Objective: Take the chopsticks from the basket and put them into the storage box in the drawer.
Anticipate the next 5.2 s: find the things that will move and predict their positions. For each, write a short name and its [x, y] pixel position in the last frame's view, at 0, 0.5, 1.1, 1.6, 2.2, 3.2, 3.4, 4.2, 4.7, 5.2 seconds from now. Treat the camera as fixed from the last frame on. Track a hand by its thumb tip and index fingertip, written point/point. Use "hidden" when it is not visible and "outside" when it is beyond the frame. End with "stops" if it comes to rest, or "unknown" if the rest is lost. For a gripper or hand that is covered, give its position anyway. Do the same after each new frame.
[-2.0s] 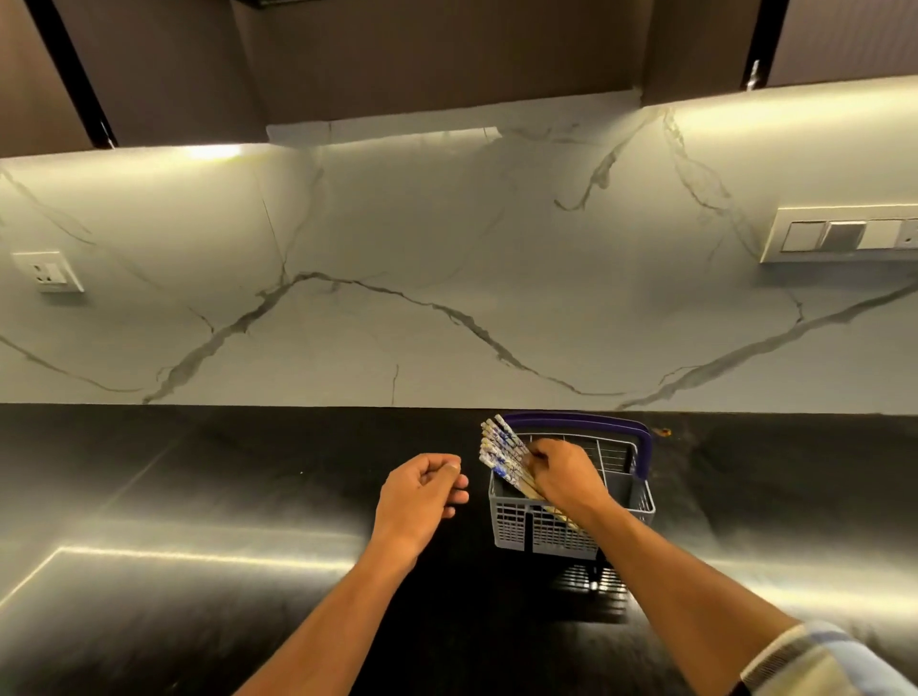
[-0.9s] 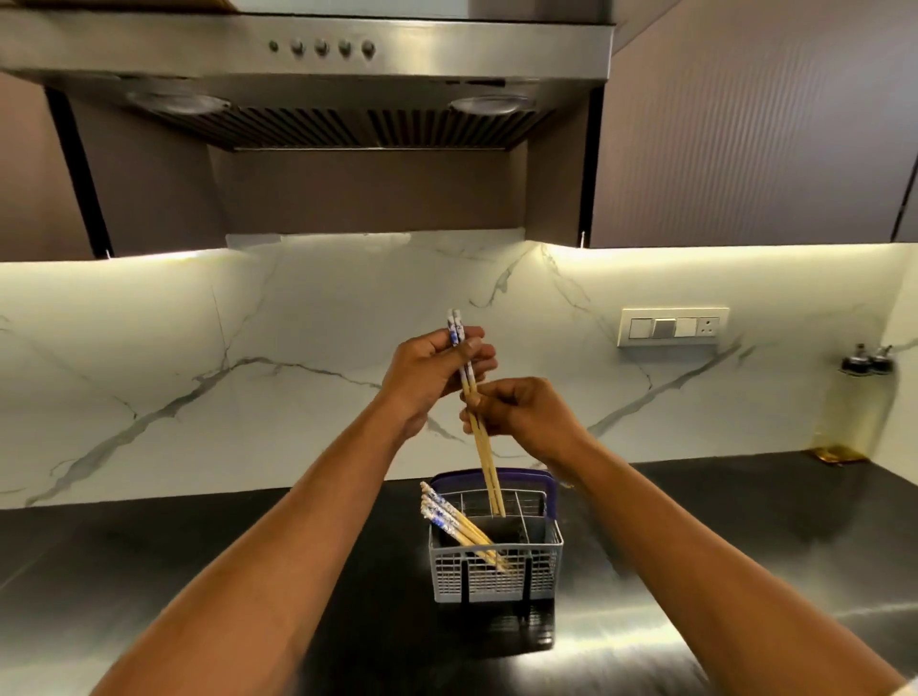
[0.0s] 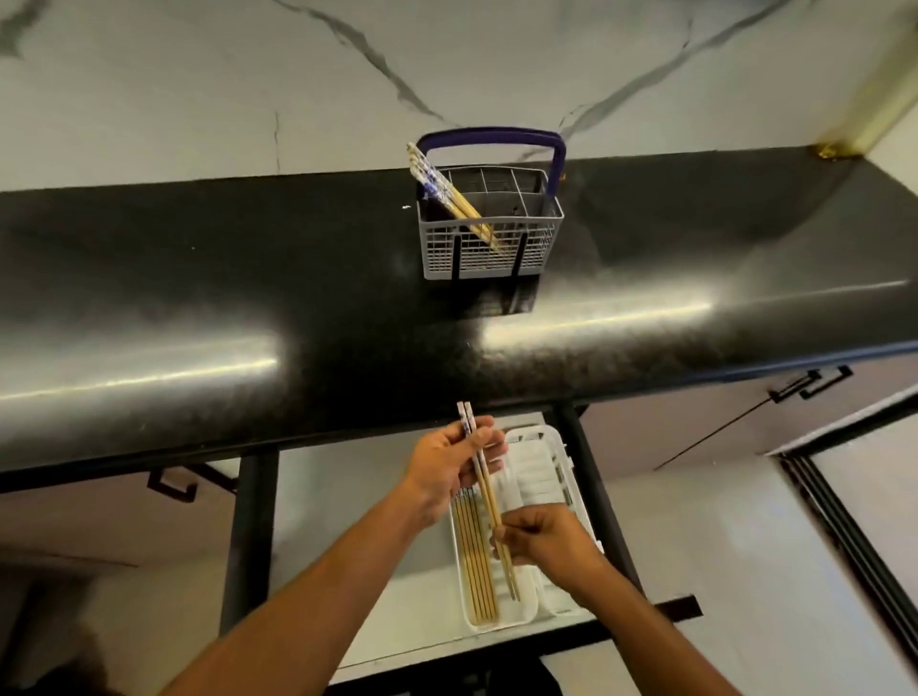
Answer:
pair of wooden chopsticks with blue-white tops: [489, 499] [492, 515] [482, 528] [488, 518] [484, 515] [484, 519] [484, 519] [489, 533] hidden hidden
left hand: [485, 435]/[492, 427] [425, 471]/[429, 470] [410, 486]/[416, 484] [415, 484]/[419, 485] [409, 488]/[411, 489] [408, 497]/[411, 497] [411, 493]/[414, 494] [408, 465]/[417, 468] [417, 199]/[428, 202] [423, 168]/[409, 159]
right hand: [498, 533]/[489, 538] [500, 526]/[502, 526] [488, 532]/[490, 534] [489, 523]/[491, 527] [481, 530]/[484, 523] [476, 536]/[477, 523] [475, 537]/[477, 519] [472, 493]/[462, 468] [500, 217]/[492, 200] [459, 176]/[449, 180]

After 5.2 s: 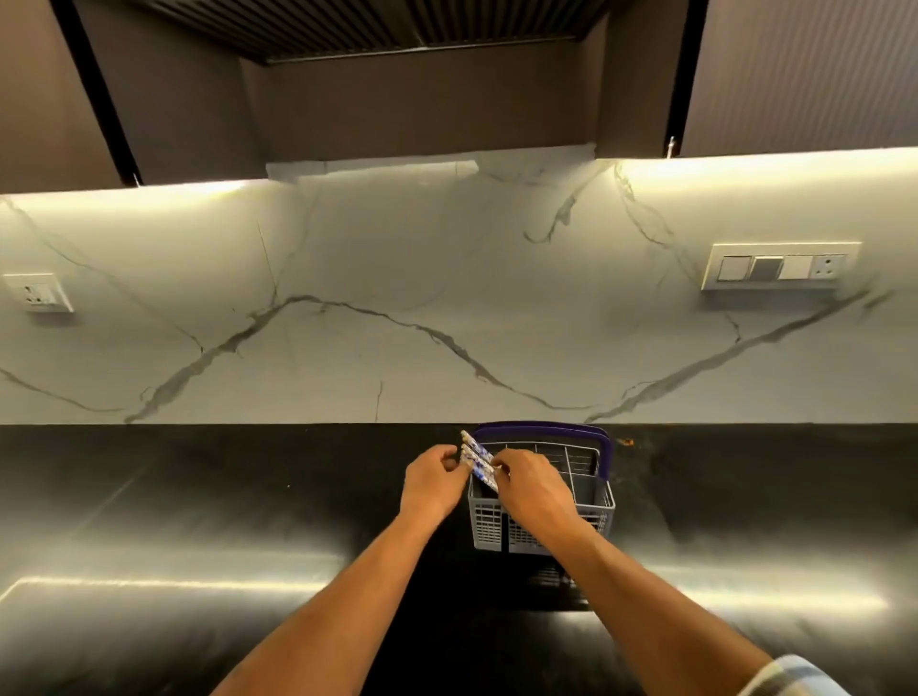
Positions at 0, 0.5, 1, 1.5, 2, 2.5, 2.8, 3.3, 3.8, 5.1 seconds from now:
pair of wooden chopsticks with blue-white tops: hidden [503, 463] [509, 452] [506, 414] [500, 484] [471, 525] outside outside outside hidden
left hand: [468, 461]/[459, 449] [471, 453]/[465, 442] [483, 427]/[477, 420] [500, 348]/[495, 340] [516, 348]/[522, 340] [486, 373]/[493, 373] [533, 518]/[540, 520] outside outside [416, 623]/[429, 619]
right hand: [498, 471]/[491, 472] [489, 460]/[486, 465] [491, 435]/[488, 434] [505, 362]/[495, 357] [509, 384]/[497, 391] [516, 523]/[500, 526] [543, 692]/[529, 695] outside outside outside

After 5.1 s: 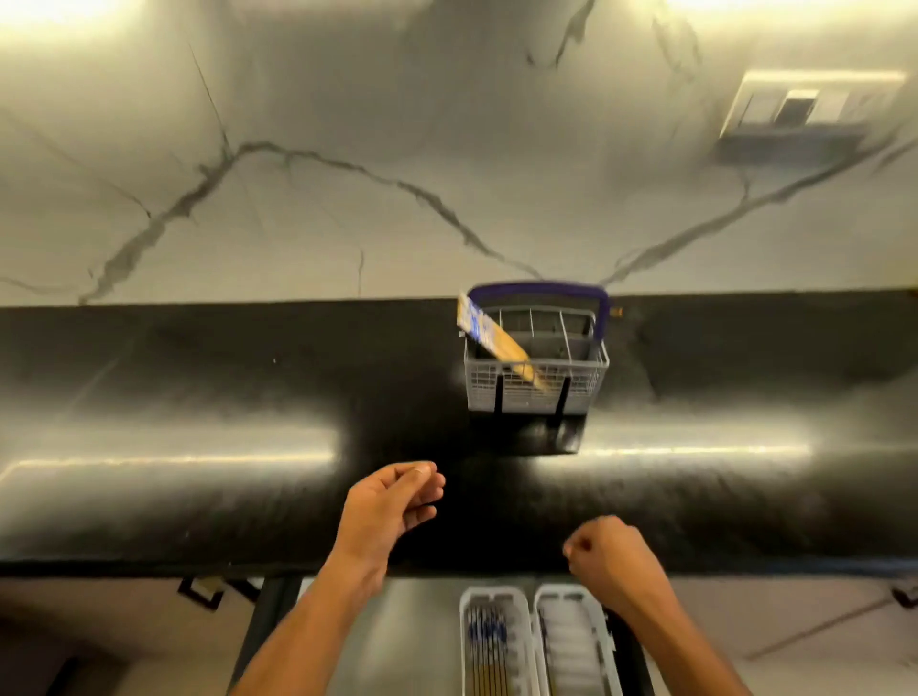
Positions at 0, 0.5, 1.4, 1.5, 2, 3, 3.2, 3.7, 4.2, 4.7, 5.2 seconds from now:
pair of wooden chopsticks with blue-white tops: hidden [500, 334] [501, 243] [513, 215] [543, 256] [587, 476] [592, 590] outside outside stops
left hand: [423, 461]/[435, 459] [462, 301]/[455, 330] [484, 149]/[468, 159] [494, 94]/[480, 105] [546, 139]/[550, 43] [602, 398]/[606, 350] [598, 516]/[599, 471] [513, 574]/[507, 547] [493, 571]/[502, 566] [476, 567]/[486, 564] [467, 569]/[479, 565]
right hand: [575, 538]/[573, 559] [506, 322]/[496, 331] [513, 255]/[513, 226] [506, 232]/[496, 212] [545, 263]/[518, 261] [594, 484]/[578, 479] [595, 589]/[582, 587] [570, 688]/outside [579, 683]/[576, 688] [579, 692]/[575, 692] [564, 683]/[561, 686]

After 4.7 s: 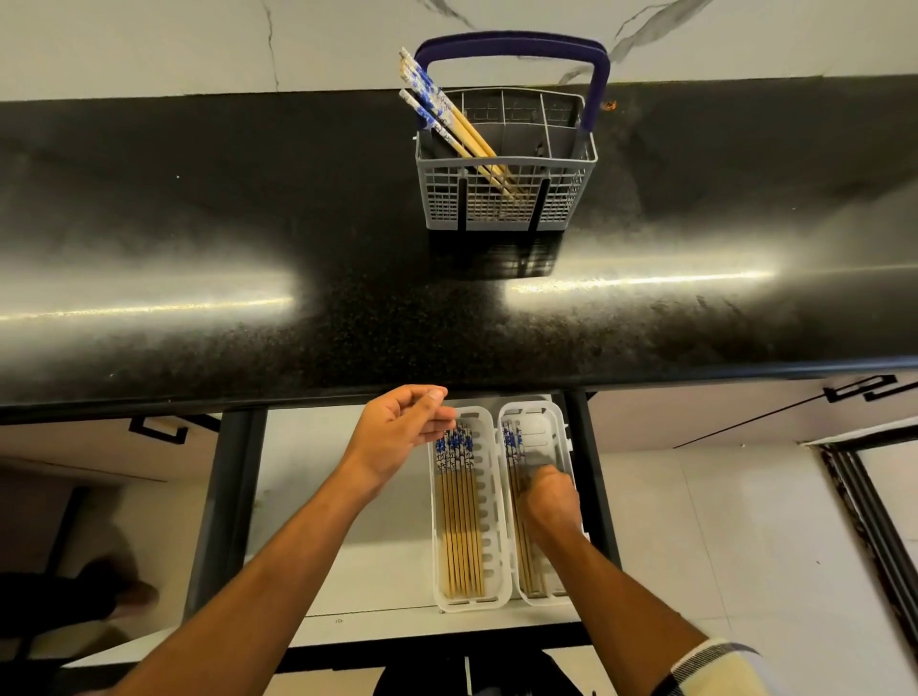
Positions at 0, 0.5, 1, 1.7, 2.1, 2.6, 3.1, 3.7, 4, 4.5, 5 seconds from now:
pair of wooden chopsticks with blue-white tops: hidden hidden hidden hidden [461, 124] outside outside outside [572, 166] [562, 400] [543, 496]
left hand: [436, 395]/[447, 392] [427, 397]/[440, 393] [397, 215]/[421, 214] [414, 69]/[410, 89] [413, 64]/[412, 76] outside unknown
right hand: [536, 490]/[532, 490] [523, 485]/[520, 487] [538, 275]/[529, 260] [495, 78]/[481, 70] [511, 110]/[502, 118] [540, 29]/[531, 33] outside [584, 50]/[549, 52] [575, 240]/[550, 241] [564, 404]/[548, 409] [541, 488]/[532, 504]

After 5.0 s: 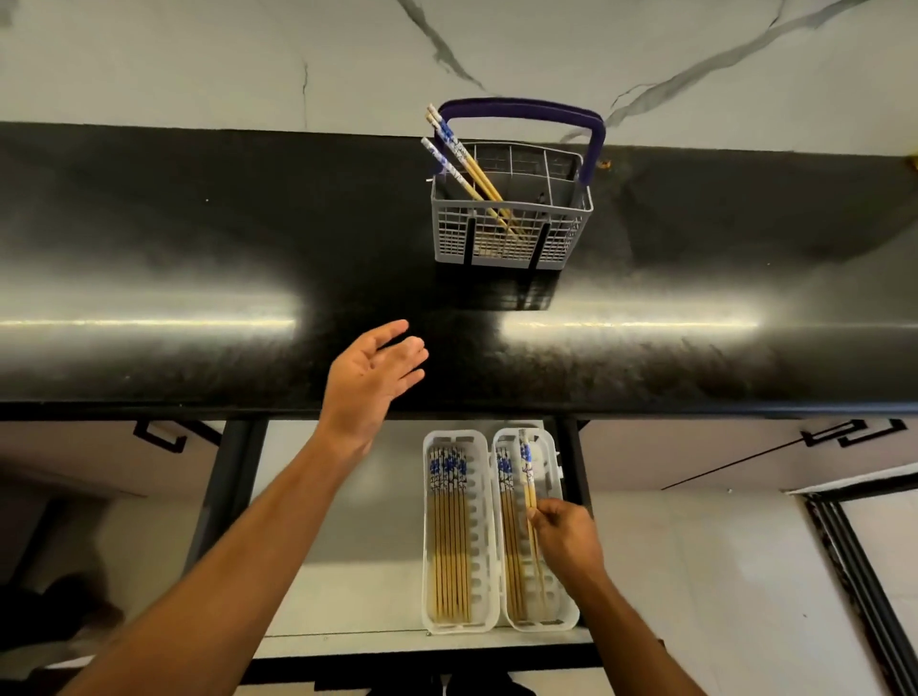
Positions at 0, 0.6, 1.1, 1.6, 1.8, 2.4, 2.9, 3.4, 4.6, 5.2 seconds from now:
left hand: [411, 348]/[406, 325] [361, 380]/[364, 356] [352, 382]/[356, 358] [343, 388]/[348, 366] [341, 389]/[346, 367] [339, 392]/[344, 369] [343, 382]/[350, 362] [399, 289]/[405, 275] [440, 119]/[440, 103] [433, 143]/[437, 134]
right hand: [532, 512]/[522, 526] [529, 521]/[529, 524] [529, 517]/[531, 521] [519, 521]/[521, 522] [515, 520]/[516, 523] [521, 518]/[525, 515] [522, 510]/[527, 508] [572, 353]/[565, 358] [588, 268]/[590, 269] [599, 284]/[598, 286]

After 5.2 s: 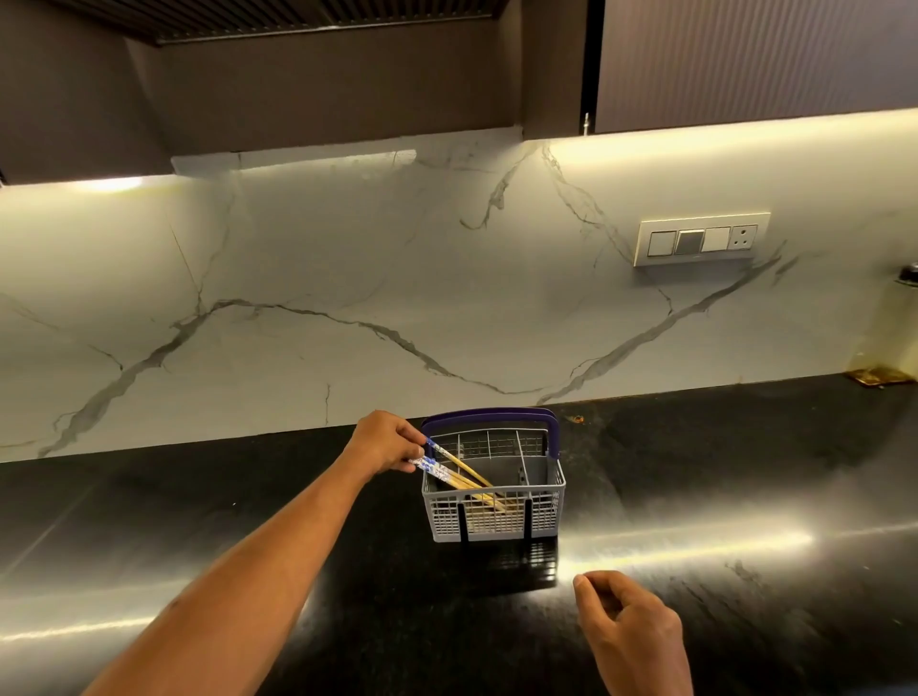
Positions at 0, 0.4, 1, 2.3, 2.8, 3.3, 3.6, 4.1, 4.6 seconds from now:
pair of wooden chopsticks with blue-white tops: [462, 468] [444, 448] [531, 439] outside outside outside outside outside outside
left hand: [417, 455]/[420, 447] [407, 403]/[413, 395] [480, 333]/[505, 321] outside/[460, 694] outside outside outside outside outside
right hand: [573, 584]/[573, 587] [569, 564]/[565, 566] [505, 424]/[494, 414] outside outside outside outside outside outside

